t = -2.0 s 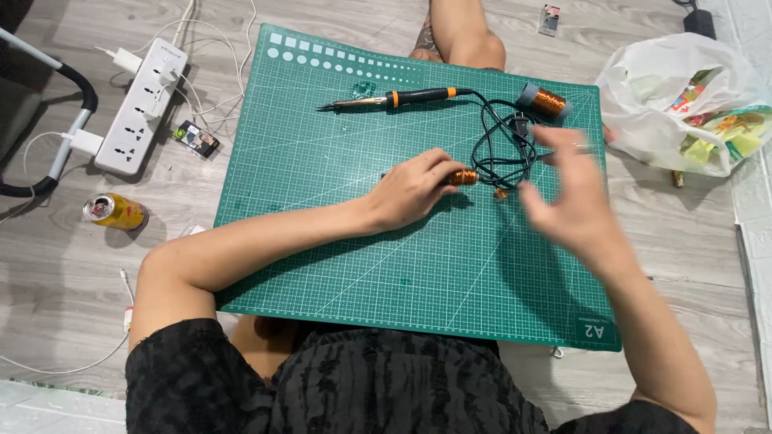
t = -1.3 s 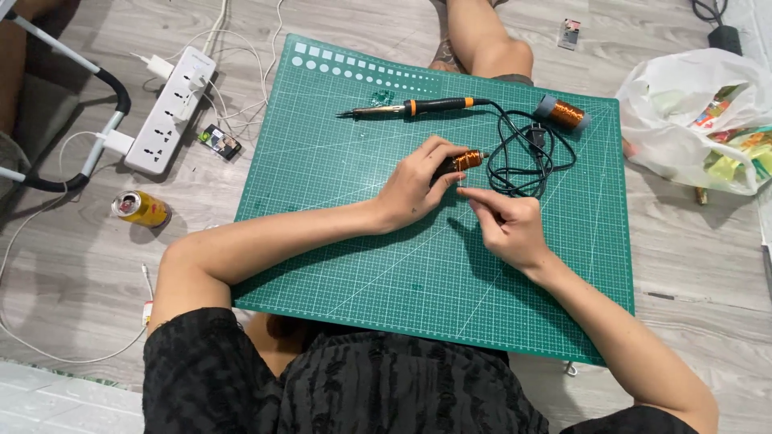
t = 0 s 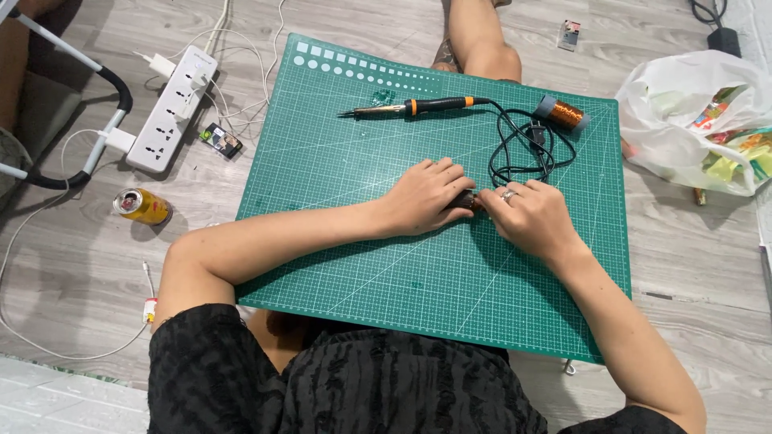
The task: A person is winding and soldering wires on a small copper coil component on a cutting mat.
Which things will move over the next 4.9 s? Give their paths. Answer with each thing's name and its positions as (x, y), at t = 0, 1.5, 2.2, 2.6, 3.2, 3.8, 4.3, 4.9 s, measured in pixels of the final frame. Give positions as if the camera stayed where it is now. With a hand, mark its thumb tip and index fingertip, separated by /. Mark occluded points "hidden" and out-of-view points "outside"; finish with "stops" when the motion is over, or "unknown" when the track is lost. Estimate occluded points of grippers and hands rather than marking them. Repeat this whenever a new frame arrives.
motor armature with copper coil: (456, 199) (456, 208) (449, 179) (453, 185) (449, 212) (450, 232) (453, 224) (455, 234)
left hand: (474, 213)/(468, 184) (473, 218)/(471, 188) (469, 200)/(465, 173) (470, 190)/(467, 181) (470, 228)/(466, 206) (465, 244)/(467, 224) (465, 235)/(468, 214) (462, 242)/(464, 224)
right hand: (484, 192)/(489, 195) (483, 193)/(487, 200) (485, 192)/(477, 195) (484, 200)/(478, 207) (481, 202)/(477, 209) (480, 201)/(484, 211) (491, 199)/(469, 193) (487, 199)/(458, 199)

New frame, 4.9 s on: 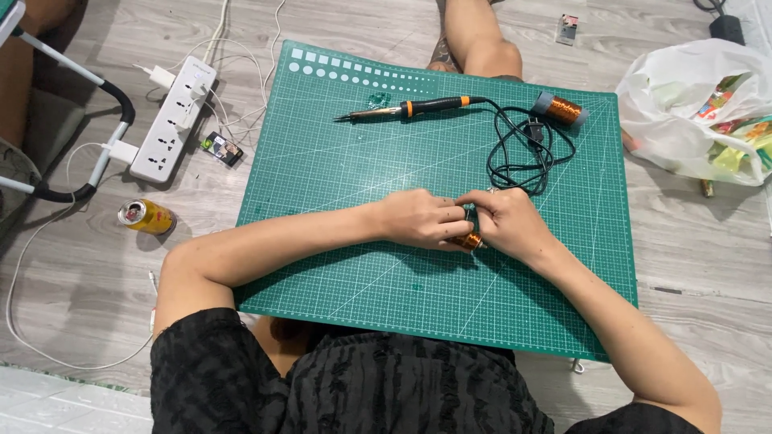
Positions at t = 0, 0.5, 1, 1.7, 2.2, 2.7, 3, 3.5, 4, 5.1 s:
motor armature with copper coil: (455, 235) (454, 233) (458, 240) (455, 214) (447, 187) (450, 208) (452, 216) (454, 213) stops
left hand: (462, 243)/(463, 225) (463, 238)/(465, 222) (463, 247)/(462, 233) (469, 233)/(469, 199) (468, 207)/(459, 170) (470, 218)/(467, 194) (470, 229)/(473, 203) (471, 226)/(470, 209) (474, 219)/(477, 197) (470, 219)/(470, 201)
right hand: (484, 199)/(455, 200) (488, 193)/(475, 192) (479, 197)/(470, 203) (490, 203)/(480, 209) (484, 195)/(474, 195) (481, 210)/(473, 219) (479, 212)/(472, 216) (479, 204)/(476, 208) (480, 204)/(478, 207) (482, 197)/(482, 198)

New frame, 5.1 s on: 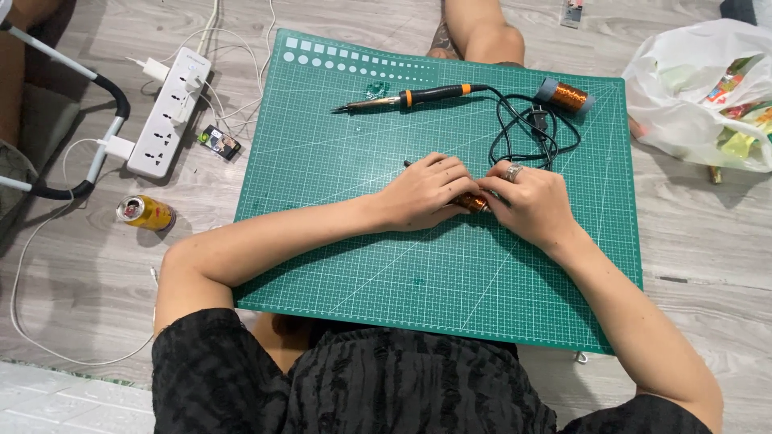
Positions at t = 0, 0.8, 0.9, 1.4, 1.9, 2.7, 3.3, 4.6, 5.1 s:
motor armature with copper coil: (457, 197) (452, 194) (450, 195) (451, 197) (447, 195) (442, 194) (445, 195) (442, 192) (441, 189)
left hand: (472, 209)/(472, 190) (463, 202)/(469, 186) (462, 198)/(468, 185) (468, 184)/(471, 187) (463, 175)/(469, 183) (469, 192)/(468, 172) (469, 192)/(469, 172) (460, 169)/(468, 166) (463, 179)/(467, 165)
right hand: (484, 186)/(485, 187) (479, 198)/(475, 197) (478, 195)/(476, 198) (484, 187)/(481, 187) (481, 185)/(477, 180) (482, 186)/(478, 178) (499, 172)/(489, 159) (485, 190)/(486, 180) (475, 187)/(479, 169)

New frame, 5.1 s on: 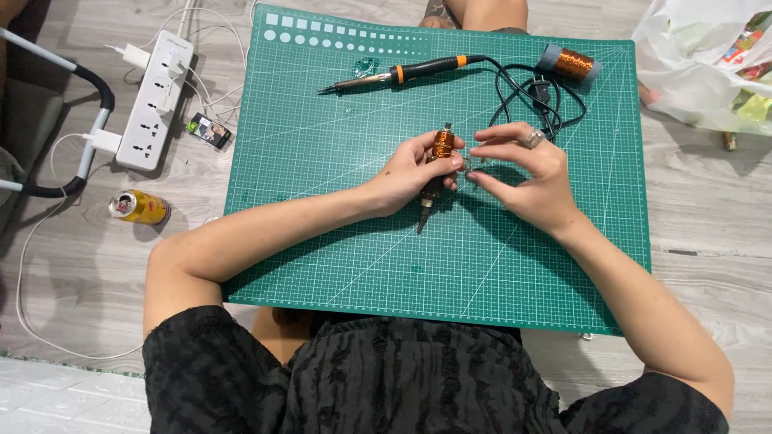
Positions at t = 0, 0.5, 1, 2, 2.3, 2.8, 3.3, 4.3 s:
right hand: (470, 169)/(473, 149) (476, 163)/(475, 167) (485, 157)/(483, 161) (494, 149)/(492, 150) (475, 166)/(480, 160) (473, 171)/(475, 174) (474, 177)/(475, 176) (471, 176)/(470, 170)

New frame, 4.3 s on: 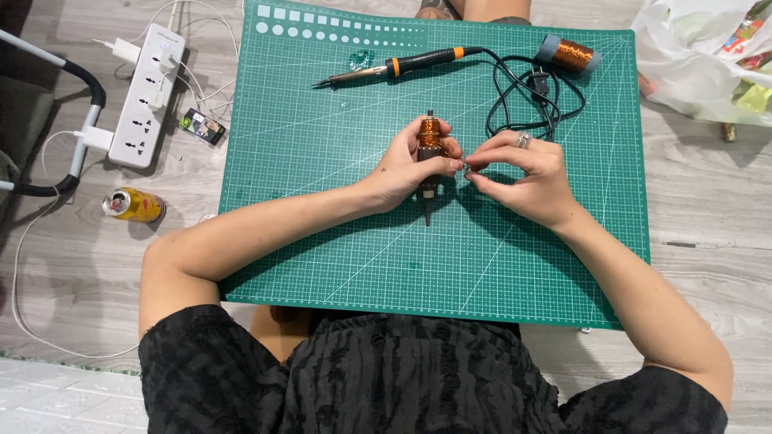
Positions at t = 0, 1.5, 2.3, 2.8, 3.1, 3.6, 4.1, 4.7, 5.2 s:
left hand: (460, 164)/(452, 131) (456, 172)/(451, 136) (445, 141)/(446, 136) (450, 146)/(448, 135) (453, 149)/(447, 135) (456, 151)/(447, 137) (463, 161)/(444, 136) (463, 166)/(452, 143) (458, 161)/(447, 141)
right hand: (471, 170)/(470, 163) (477, 173)/(475, 168) (488, 157)/(487, 146) (485, 156)/(486, 137) (482, 155)/(479, 139) (493, 145)/(480, 147) (479, 161)/(477, 158) (487, 163)/(470, 149) (494, 139)/(486, 138)

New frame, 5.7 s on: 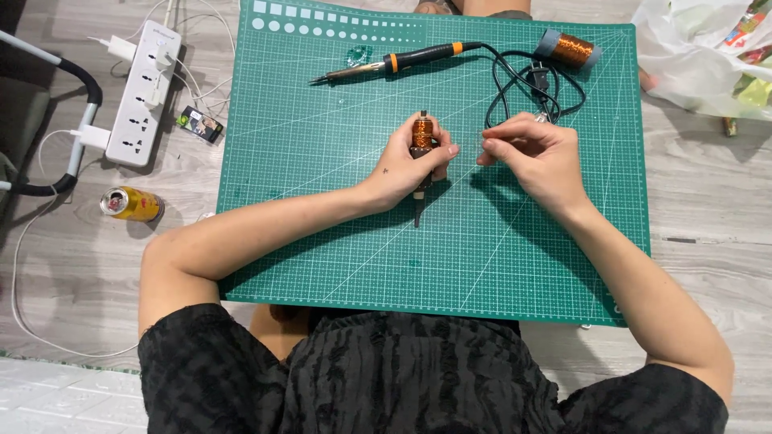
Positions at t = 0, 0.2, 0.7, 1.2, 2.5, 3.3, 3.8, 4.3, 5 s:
motor armature with copper coil: (421, 163) (417, 162) (420, 163) (421, 161) (419, 162) (416, 162) (413, 157) (351, 90) (335, 76)
left hand: (454, 147)/(437, 136) (446, 144)/(432, 134) (447, 153)/(435, 133) (452, 150)/(436, 136) (450, 145)/(434, 134) (447, 141)/(432, 132) (445, 136)/(433, 130) (376, 51)/(359, 48) (355, 36)/(335, 38)
right hand: (486, 143)/(485, 134) (481, 155)/(481, 131) (471, 171)/(462, 155) (472, 158)/(471, 147) (486, 142)/(484, 143) (509, 122)/(506, 104) (544, 98)/(551, 75) (600, 67)/(611, 54) (656, 51)/(690, 22)

